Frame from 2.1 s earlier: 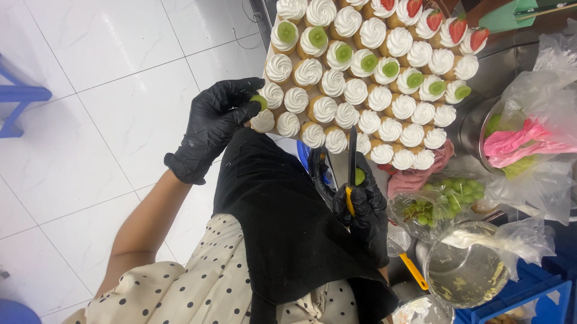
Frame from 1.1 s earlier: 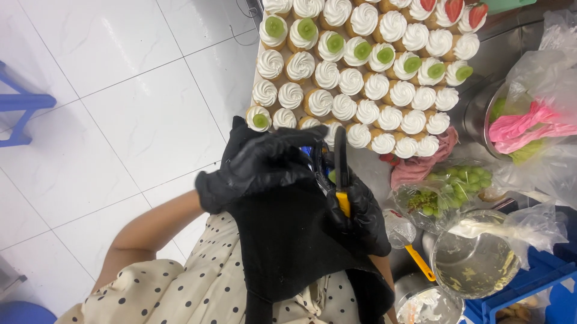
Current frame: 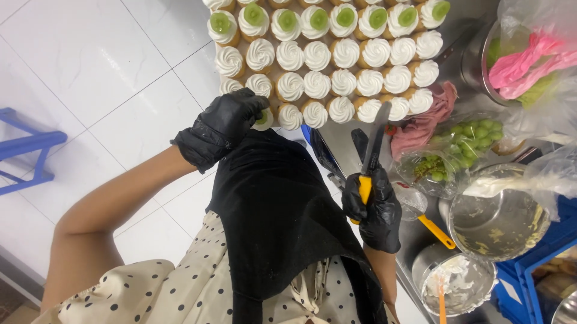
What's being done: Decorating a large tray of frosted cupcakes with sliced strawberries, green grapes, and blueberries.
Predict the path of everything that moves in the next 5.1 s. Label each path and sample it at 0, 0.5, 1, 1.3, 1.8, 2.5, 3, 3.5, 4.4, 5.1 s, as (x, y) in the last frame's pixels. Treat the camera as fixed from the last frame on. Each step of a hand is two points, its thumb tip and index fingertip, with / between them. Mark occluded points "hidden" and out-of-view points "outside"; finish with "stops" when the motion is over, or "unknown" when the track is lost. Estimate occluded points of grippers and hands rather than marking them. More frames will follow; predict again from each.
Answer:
yellow-handled knife: (368, 171) (489, 274) (451, 313) (482, 302) (482, 277) (412, 222) (387, 211) (358, 171) (335, 194) (327, 126)
green grape half: (261, 116) (292, 134) stops
green grape half: hidden hidden hidden hidden hidden (426, 191) (403, 188) (364, 175) (333, 182) (318, 126)
green grape half: hidden hidden hidden hidden hidden (431, 197) (407, 194) (358, 178) (324, 177) (243, 137)
green grape half: hidden hidden hidden hidden hidden (397, 184) (368, 181) (330, 174) hidden (236, 148)
green grape half: hidden hidden hidden hidden hidden (390, 183) (361, 180) (322, 175) hidden (233, 150)
left hand: (252, 121)/(267, 112) (400, 191)/(411, 178) (434, 167)/(440, 161) (426, 138)/(433, 132) (450, 178)/(463, 172) (412, 201)/(425, 182) (390, 204)/(409, 176) (348, 197)/(360, 170) (303, 187)/(315, 173) (239, 140)/(258, 111)
right hand: (382, 172)/(352, 177) (503, 288)/(495, 243) outside/(462, 287) (493, 309)/(483, 266) (497, 295)/(484, 248) (415, 234)/(435, 202) (391, 225)/(417, 190) (355, 197)/(376, 168) (331, 204)/(336, 169) (327, 135)/(336, 108)

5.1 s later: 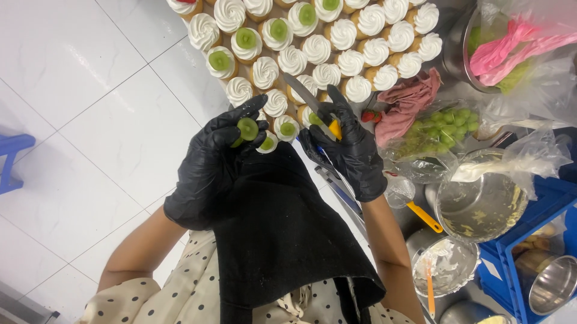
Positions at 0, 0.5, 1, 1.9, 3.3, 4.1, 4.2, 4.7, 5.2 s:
yellow-handled knife: (325, 117) (331, 149) (353, 100) (326, 177) (339, 163) (356, 168) (396, 138) (387, 86) (351, 159)
green grape half: (247, 129) (314, 149) (342, 106) stops
green grape half: (238, 141) (289, 145) (270, 127) (317, 141) (345, 160) (362, 140) (365, 137) (365, 85) (365, 85)
green grape half: (234, 143) (283, 146) (259, 127) (303, 141) (325, 161) (312, 153) (311, 148) (316, 152) (321, 157)
left hand: (241, 133)/(258, 103) (300, 147)/(311, 135) (263, 125)/(287, 101) (312, 156)/(321, 126) (326, 176)/(336, 145) (327, 167)/(335, 148) (331, 164)/(338, 143) (310, 152)/(327, 133) (305, 138)/(328, 136)
right hand: (324, 127)/(333, 99) (318, 161)/(336, 116) (337, 119)/(361, 81) (330, 191)/(340, 145) (341, 179)/(344, 147) (344, 170)/(370, 128) (360, 150)/(395, 103) (357, 104)/(405, 61) (328, 175)/(352, 129)

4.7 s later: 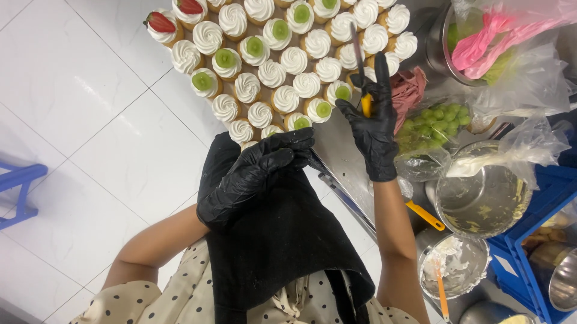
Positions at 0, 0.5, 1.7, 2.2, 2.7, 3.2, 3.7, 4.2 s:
yellow-handled knife: (364, 88) (332, 160) (384, 83) (518, 238) (500, 281) (462, 233) (417, 213) (406, 200)
green grape half: (304, 158) (309, 162) (368, 78) (369, 72) stops
green grape half: hidden hidden hidden hidden hidden (431, 184) (438, 194) (429, 193)
green grape half: hidden hidden hidden hidden hidden (418, 177) (414, 183) (404, 183)
left hand: (288, 157)/(306, 138) (286, 145)/(312, 141) (310, 167)/(335, 160) (389, 172)/(403, 165) (407, 141)/(404, 138) (418, 177)/(426, 170) (413, 189)/(423, 175) (398, 189)/(409, 172)
right hand: (338, 108)/(378, 63) (312, 178)/(329, 132) (369, 91)/(404, 57) (496, 221)/(514, 211) (484, 273)/(493, 257) (462, 243)/(467, 219) (417, 225)/(440, 195) (405, 211)/(426, 178)

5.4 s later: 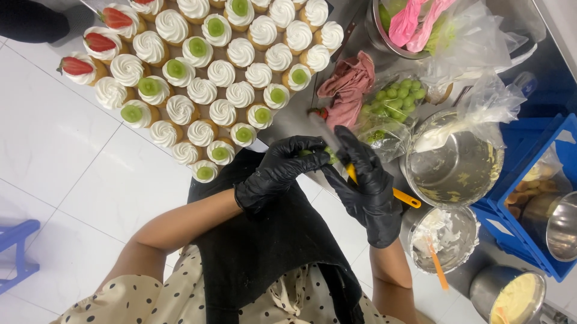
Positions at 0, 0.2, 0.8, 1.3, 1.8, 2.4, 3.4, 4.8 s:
yellow-handled knife: (343, 159) (337, 155) (356, 34) (322, 143) (310, 141) (329, 59) (352, 191) hidden
green grape half: (330, 156) (333, 119) (340, 37) (336, 27) stops
green grape half: (307, 154) (297, 152) (293, 156) (293, 150) (297, 146) (321, 61) (317, 46) (317, 46)
left hand: (316, 161)/(322, 148) (313, 162)/(315, 150) (295, 156)/(311, 133) (295, 156)/(304, 144) (268, 141)/(291, 130) (265, 143)/(292, 121) (363, 105)/(374, 95) outside
right hand: (327, 170)/(349, 137) (328, 157)/(341, 120) (339, 50)/(353, 9) (308, 161)/(309, 110) (306, 157)/(304, 110) (320, 69)/(336, 29) (335, 185)/(355, 180) unknown

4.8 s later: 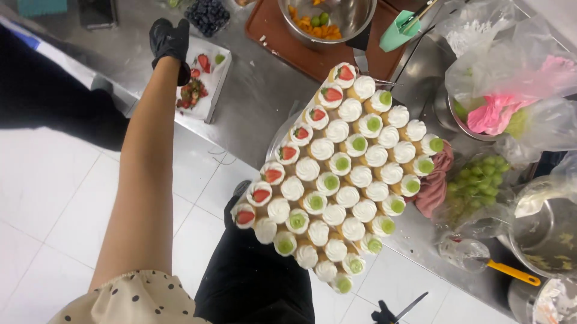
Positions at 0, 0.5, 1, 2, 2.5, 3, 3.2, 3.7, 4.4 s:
yellow-handled knife: hidden hidden outside (393, 301) hidden hidden hidden (454, 319) outside
clear plastic box of blueberries: (207, 15) (204, 9) (188, 38) (157, 137) (389, 284) (393, 237) (382, 220) (373, 209) hidden
left hand: (186, 19)/(172, 23) outside (165, 38)/(171, 31) (105, 160)/(131, 121) (363, 288)/(364, 262) (382, 245)/(383, 237) (374, 228)/(372, 218) (361, 244)/(357, 228) outside

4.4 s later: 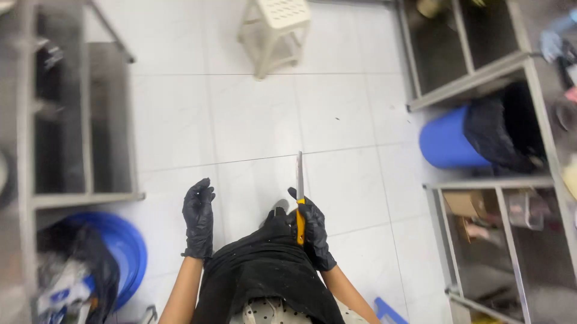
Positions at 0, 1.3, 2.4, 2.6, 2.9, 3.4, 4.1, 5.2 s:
yellow-handled knife: (300, 196) (521, 31) (511, 33) (521, 34) (498, 43) (489, 44) (539, 75) (456, 81)
left hand: (205, 191)/(202, 182) (524, 27)/(522, 38) (515, 37)/(506, 40) (525, 36)/(515, 40) (503, 48)/(491, 50) (493, 49)/(485, 52) (542, 73)/(530, 87) (467, 74)/(463, 79)
right hand: (300, 205)/(293, 192) (547, 64)/(534, 60) outside outside outside outside (543, 80)/(538, 81) (450, 102)/(445, 101)

